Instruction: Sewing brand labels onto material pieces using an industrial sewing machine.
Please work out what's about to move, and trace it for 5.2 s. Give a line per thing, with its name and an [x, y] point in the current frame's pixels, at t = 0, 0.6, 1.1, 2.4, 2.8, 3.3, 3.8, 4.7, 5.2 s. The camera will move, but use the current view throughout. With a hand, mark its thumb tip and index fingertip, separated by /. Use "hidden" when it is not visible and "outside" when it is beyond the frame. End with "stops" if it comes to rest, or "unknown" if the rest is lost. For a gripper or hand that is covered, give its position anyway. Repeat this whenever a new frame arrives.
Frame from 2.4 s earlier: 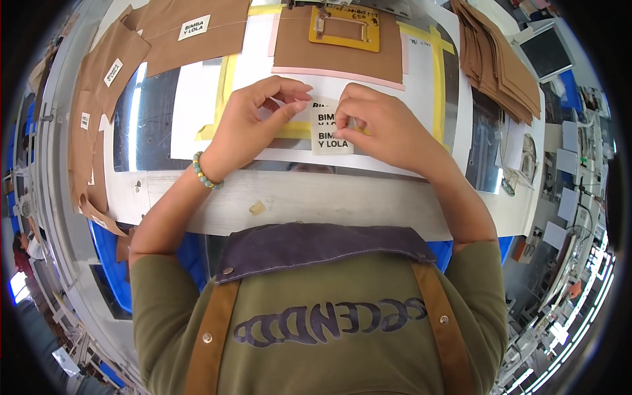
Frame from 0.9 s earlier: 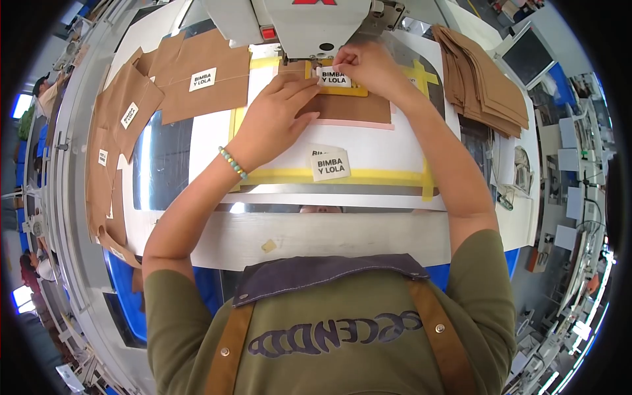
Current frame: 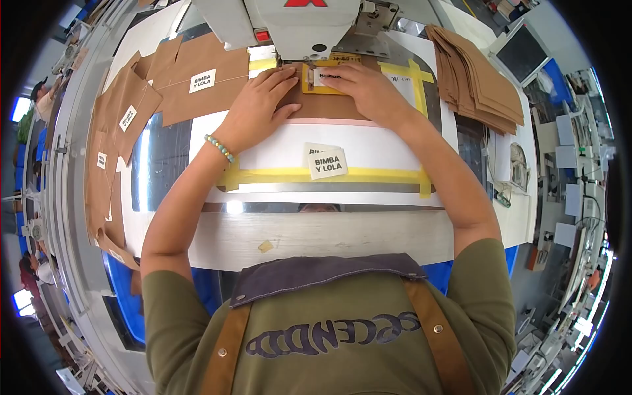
white BIMBA Y LOLA label: [329, 76] [330, 79] [330, 63] [301, 76] [302, 77] [302, 67] [301, 66] [325, 77] [202, 88]
brown fabric piece: [331, 94] [331, 94] [331, 94] [331, 94] [331, 94] [331, 94] [331, 94] [330, 82] [208, 84]
brown fabric piece with label: [203, 80] [203, 80] [203, 80] [203, 80] [203, 80] [203, 80] [203, 80] [203, 80] [153, 84]
left hand: [295, 106]/[296, 77] [292, 108]/[296, 80] [274, 108]/[280, 83] [298, 105]/[305, 84] [298, 105]/[306, 84] [298, 95]/[305, 74] [259, 99]/[260, 66] [274, 98]/[281, 89] [163, 118]/[172, 105]
right hand: [346, 90]/[326, 81] [349, 90]/[325, 83] [346, 75]/[322, 69] [422, 70]/[415, 63] [421, 70]/[415, 65] [417, 71]/[412, 66] [357, 94]/[353, 80] [375, 111]/[372, 106] [389, 143]/[390, 139]

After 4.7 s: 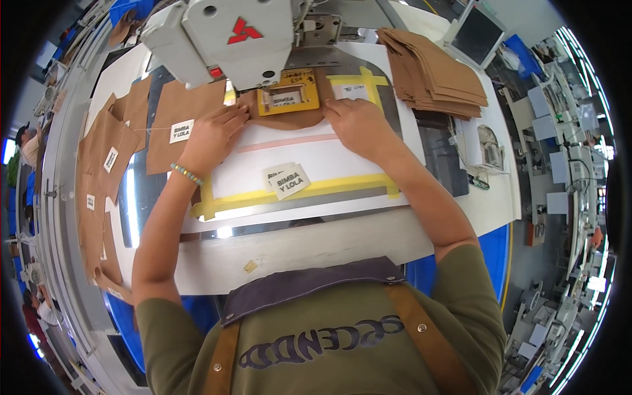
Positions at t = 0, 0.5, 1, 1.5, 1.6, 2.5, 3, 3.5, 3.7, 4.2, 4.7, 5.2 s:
white BIMBA Y LOLA label: [284, 99] [176, 124] [185, 121] stops
brown fabric piece: [286, 104] [180, 120] [190, 117] stops
brown fabric piece: hidden [443, 71] [432, 71] [376, 81] [347, 94] [291, 113] [305, 113] [289, 116] [291, 115] [288, 119] [290, 110] [287, 115]
brown fabric piece with label: [183, 128] [129, 125] [129, 134] stops
left hand: [240, 126]/[245, 117] [143, 156]/[150, 143] [161, 157]/[174, 132] [270, 171]/[284, 148] [291, 165]/[304, 141] [242, 144]/[248, 136] [260, 142]/[268, 132] [246, 152]/[250, 143] [244, 144]/[249, 134] [255, 151]/[258, 147] [242, 135]/[245, 130] [254, 156]/[261, 147]
right hand: [336, 123]/[332, 119] [350, 151]/[351, 147] [445, 82]/[441, 71] [357, 112]/[351, 106] [333, 133]/[325, 127] [327, 129]/[327, 101] [336, 147]/[332, 123] [328, 129]/[324, 107] [333, 117]/[336, 92] [326, 128]/[328, 97] [324, 124]/[329, 95] [332, 107]/[335, 82]

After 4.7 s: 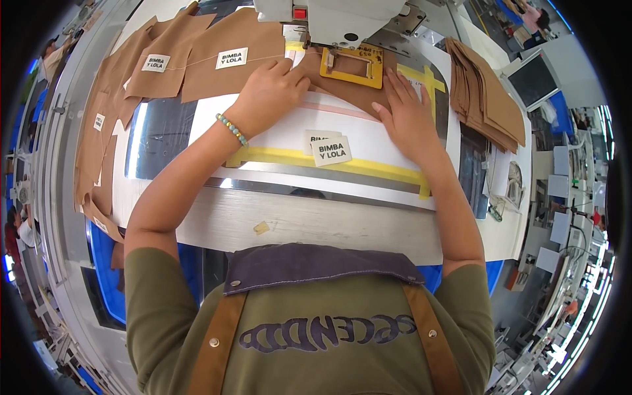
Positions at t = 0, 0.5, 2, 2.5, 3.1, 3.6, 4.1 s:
brown fabric piece: [350, 81] [344, 85] [389, 89] [402, 88] [407, 87] [343, 82] [342, 82]
left hand: [289, 91]/[294, 86] [296, 115]/[307, 108] [293, 81]/[296, 64] [339, 126]/[353, 113] [351, 121]/[350, 120] [287, 107]/[296, 94] [293, 128]/[298, 97]
right hand: [374, 107]/[386, 80] [386, 93]/[395, 70] [417, 73]/[421, 60] [439, 80]/[438, 67] [436, 79]/[429, 71] [411, 77]/[408, 65] [385, 139]/[394, 106]

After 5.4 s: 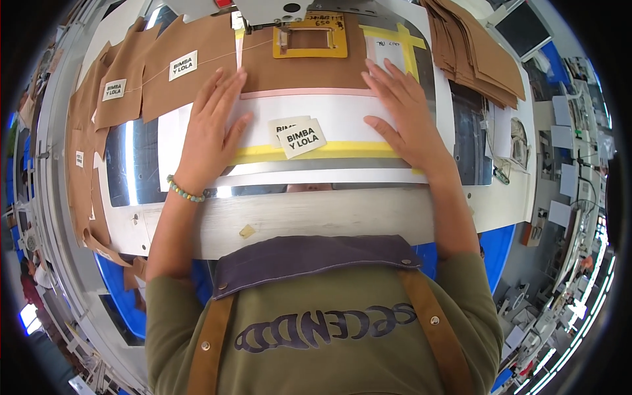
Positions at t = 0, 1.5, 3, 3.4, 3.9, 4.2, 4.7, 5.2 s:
white BIMBA Y LOLA label: [301, 138] [301, 138] [313, 45] [310, 45] [310, 44] [310, 43] [310, 44] [304, 32]
left hand: [248, 117]/[247, 78] [250, 121]/[252, 88] [287, 90]/[298, 59] [289, 75]/[295, 48] [289, 76]/[295, 48] [274, 74]/[276, 47] [270, 80]/[274, 50] [250, 82]/[255, 56]
right hand: [366, 119]/[365, 75] [364, 124]/[366, 84] [320, 37]/[315, 32] [345, 54]/[330, 46] [340, 58]/[320, 47] [335, 58]/[308, 49] [337, 58]/[307, 51] [330, 46]/[303, 38]

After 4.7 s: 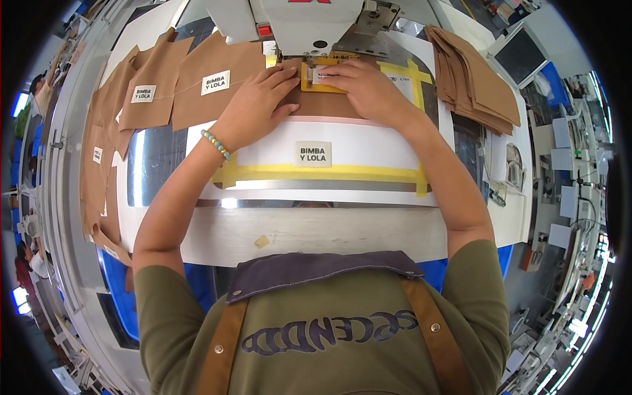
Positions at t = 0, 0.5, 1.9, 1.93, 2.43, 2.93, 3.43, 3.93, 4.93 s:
white BIMBA Y LOLA label: [328, 75] [323, 63] [306, 73] [305, 72] [305, 74] [302, 62] [302, 62] [326, 75] [200, 74]
brown fabric piece: [216, 81] [216, 81] [216, 81] [216, 81] [216, 81] [216, 81] [216, 81] [216, 81] [135, 119]
brown fabric piece: [331, 95] [331, 95] [331, 95] [331, 95] [331, 95] [331, 95] [331, 95] [327, 87] [201, 71]
left hand: [291, 105]/[296, 78] [274, 105]/[280, 82] [301, 98]/[307, 78] [301, 97]/[307, 78] [300, 99]/[306, 79] [291, 93]/[290, 62] [252, 93]/[259, 66] [289, 90]/[292, 84] [164, 112]/[177, 80]
right hand: [350, 89]/[325, 80] [345, 78]/[322, 68] [423, 59]/[417, 50] [423, 59]/[417, 50] [420, 59]/[413, 51] [402, 66]/[396, 56] [354, 99]/[352, 81] [359, 112]/[375, 100] [442, 106]/[442, 97]

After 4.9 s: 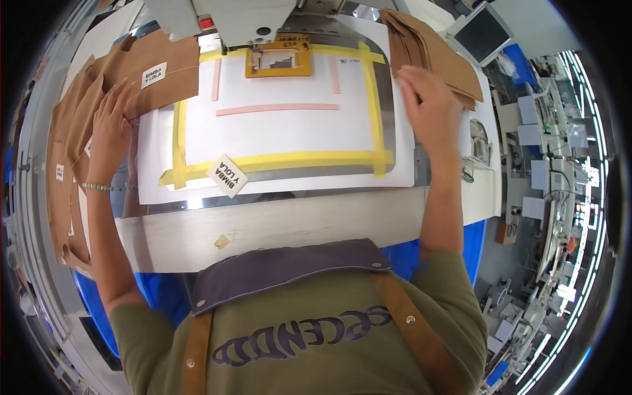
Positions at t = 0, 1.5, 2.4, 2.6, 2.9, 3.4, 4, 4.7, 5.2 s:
white BIMBA Y LOLA label: [227, 176] [227, 176] [227, 176] [227, 176] [227, 176] [227, 176] [227, 176] [227, 176] [284, 138]
brown fabric piece: [437, 56] [288, 77] [279, 77] stops
left hand: [120, 118]/[131, 84] [240, 106]/[240, 101] [233, 126]/[234, 93] [229, 128]/[230, 92] [234, 132]/[238, 95] [237, 127]/[238, 91] [227, 129]/[233, 99] [224, 127]/[230, 101] [258, 148]/[260, 107]
right hand: [401, 86]/[400, 77] [343, 109]/[338, 91] [325, 136]/[328, 96] [332, 128]/[336, 85] [328, 129]/[334, 88] [327, 125]/[333, 83] [332, 135]/[326, 101] [329, 136]/[326, 107] [287, 144]/[288, 139]

